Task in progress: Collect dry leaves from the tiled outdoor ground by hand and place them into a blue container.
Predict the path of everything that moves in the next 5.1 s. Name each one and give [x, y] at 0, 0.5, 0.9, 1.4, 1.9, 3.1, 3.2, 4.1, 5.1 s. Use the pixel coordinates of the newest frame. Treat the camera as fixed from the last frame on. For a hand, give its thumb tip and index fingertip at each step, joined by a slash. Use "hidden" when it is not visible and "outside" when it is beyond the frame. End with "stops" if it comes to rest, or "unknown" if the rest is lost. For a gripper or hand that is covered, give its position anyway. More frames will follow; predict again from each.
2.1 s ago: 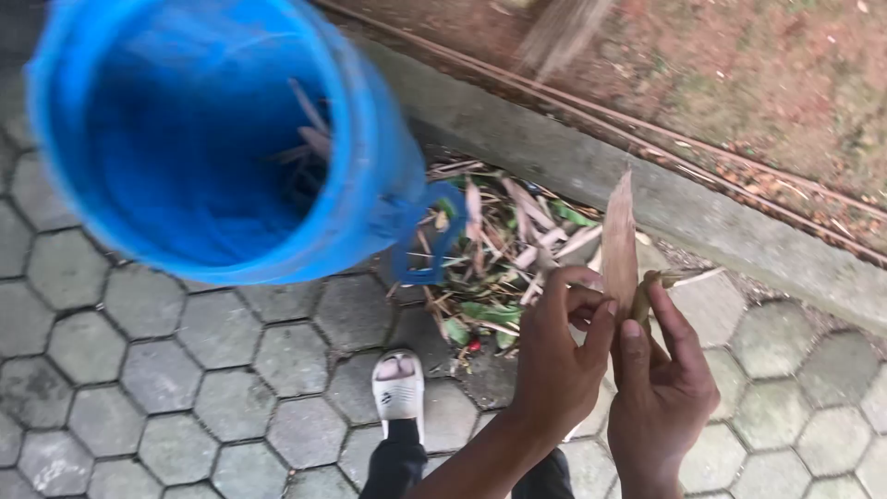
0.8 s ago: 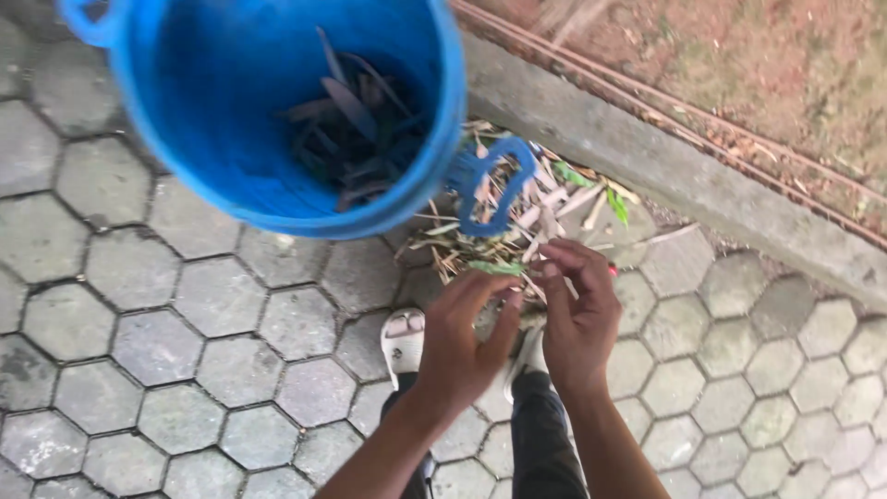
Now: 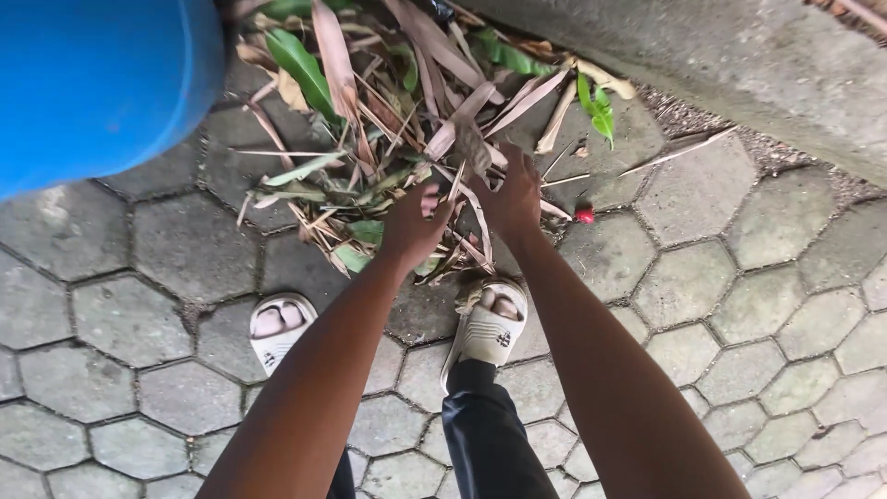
broad grey-brown dry leaf bunch: [473, 147] [461, 183] [530, 230] [746, 346] hidden hidden hidden hidden hidden
left hand: [451, 205]/[434, 184] [459, 188]/[452, 174] [505, 211]/[502, 200] [695, 343]/[699, 258] unknown
right hand: [468, 176]/[501, 144] [459, 183]/[470, 176] [527, 218]/[527, 212] [772, 364]/[734, 330] outside unknown

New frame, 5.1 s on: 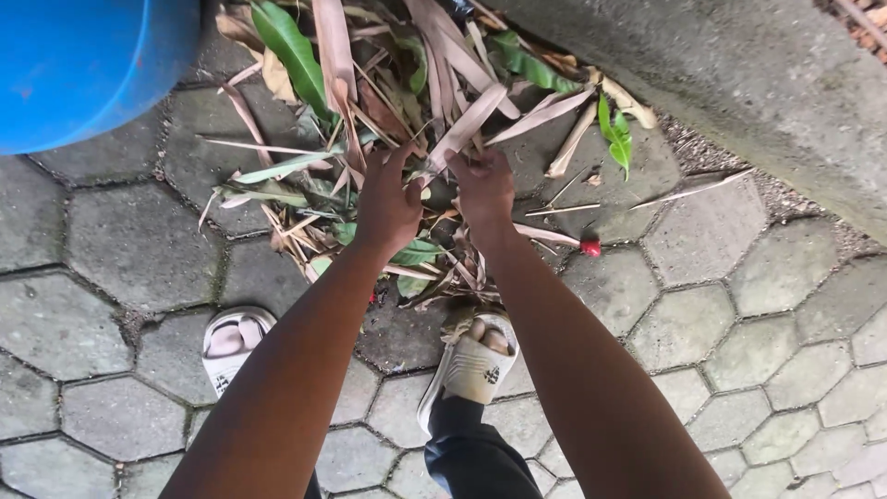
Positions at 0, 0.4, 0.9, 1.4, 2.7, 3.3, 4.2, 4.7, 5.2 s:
bunch of pale bamboo leaves: [464, 128] [458, 129] [618, 220] hidden hidden hidden hidden hidden hidden
brown leaf with pale strip: hidden hidden hidden hidden hidden hidden hidden [382, 198] [475, 285]
broad green leaf: [405, 249] [405, 249] [405, 249] [405, 249] [405, 249] [405, 249] [405, 249] [430, 243] [662, 447]
left hand: [419, 182]/[411, 142] [426, 183]/[424, 161] [499, 239]/[502, 221] outside/[749, 493] unknown
right hand: [447, 154]/[473, 157] [438, 165]/[444, 165] [528, 235]/[526, 226] outside/[757, 480] unknown

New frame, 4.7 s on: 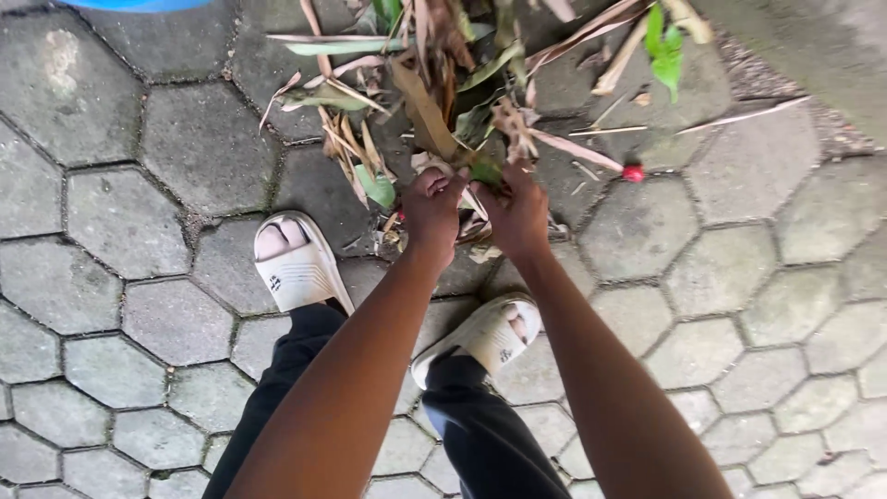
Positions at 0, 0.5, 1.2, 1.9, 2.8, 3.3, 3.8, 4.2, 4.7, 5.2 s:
brown leaf with pale strip: [427, 118] [621, 141] hidden hidden hidden hidden hidden hidden hidden hidden
bunch of brown and olive leaves: hidden hidden hidden hidden hidden hidden hidden [488, 111] [494, 127] [561, 147]
left hand: [464, 173]/[460, 182] [662, 290]/[663, 291] unknown
right hand: [474, 185]/[487, 177] [801, 371]/[755, 342] unknown

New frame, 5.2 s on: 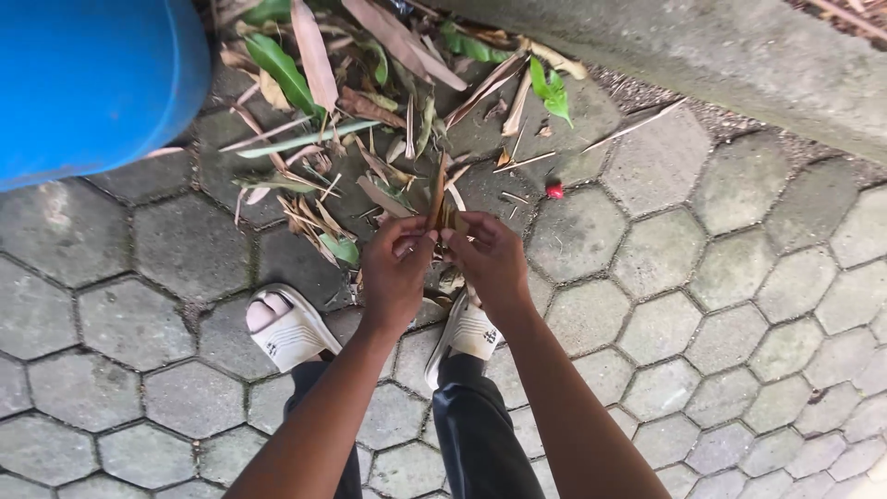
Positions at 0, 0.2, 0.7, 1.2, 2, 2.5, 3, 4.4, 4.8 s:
bunch of brown and olive leaves: [443, 208] [471, 200] [601, 324] hidden hidden hidden hidden hidden hidden
long pinkish-brown dry leaves: [394, 37] [394, 37] [394, 37] [394, 37] [394, 37] [394, 37] [394, 37] [394, 37] [346, 72]
left hand: [433, 235]/[432, 224] [460, 244]/[458, 222] [544, 466]/[529, 374] unknown
right hand: [449, 233]/[451, 216] [478, 241]/[482, 219] [608, 457]/[631, 382] unknown

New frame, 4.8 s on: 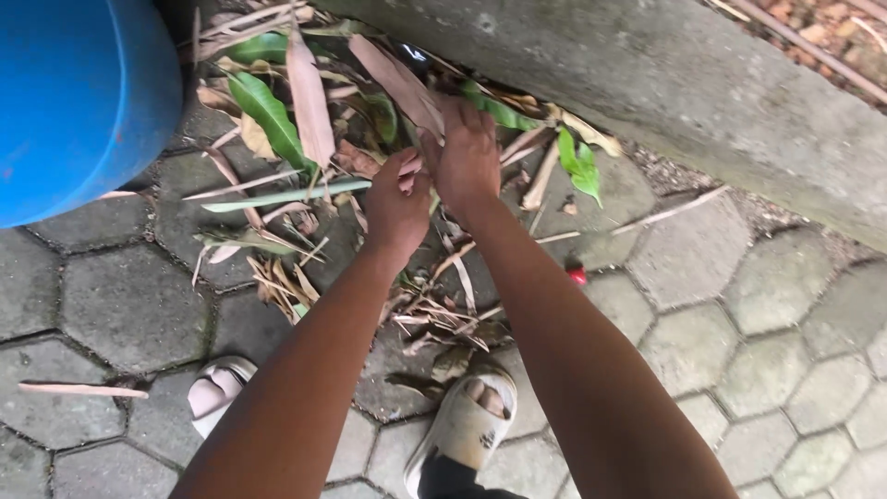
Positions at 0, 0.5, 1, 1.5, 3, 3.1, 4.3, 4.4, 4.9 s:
long pinkish-brown dry leaves: [402, 89] [416, 106] hidden hidden hidden hidden hidden hidden hidden
bunch of wilted olive leaves: hidden hidden hidden hidden hidden hidden [420, 171] [417, 175] [454, 186]
left hand: [424, 173]/[419, 150] [427, 178]/[437, 169] outside unknown
right hand: [423, 133]/[441, 96] [439, 182]/[440, 180] outside unknown

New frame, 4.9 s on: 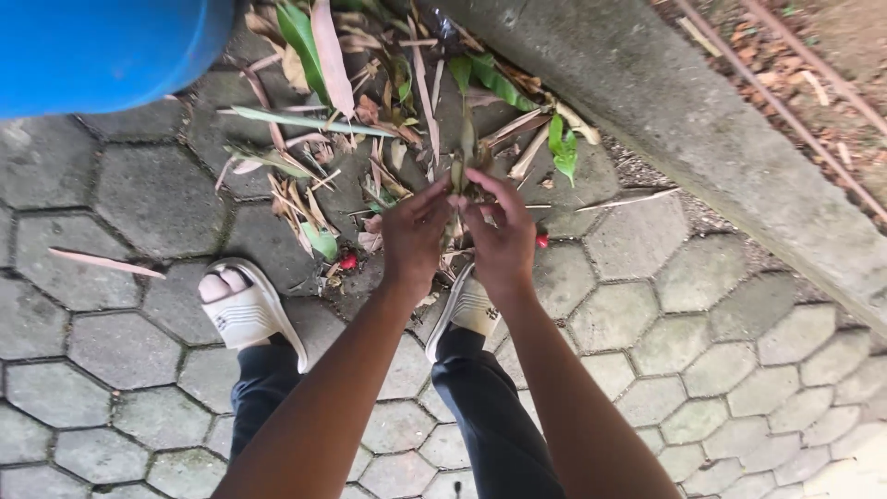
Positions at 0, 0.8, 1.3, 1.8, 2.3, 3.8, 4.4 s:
crumpled brown leaf with twigs: hidden hidden hidden hidden [466, 274] [447, 254] [625, 309]

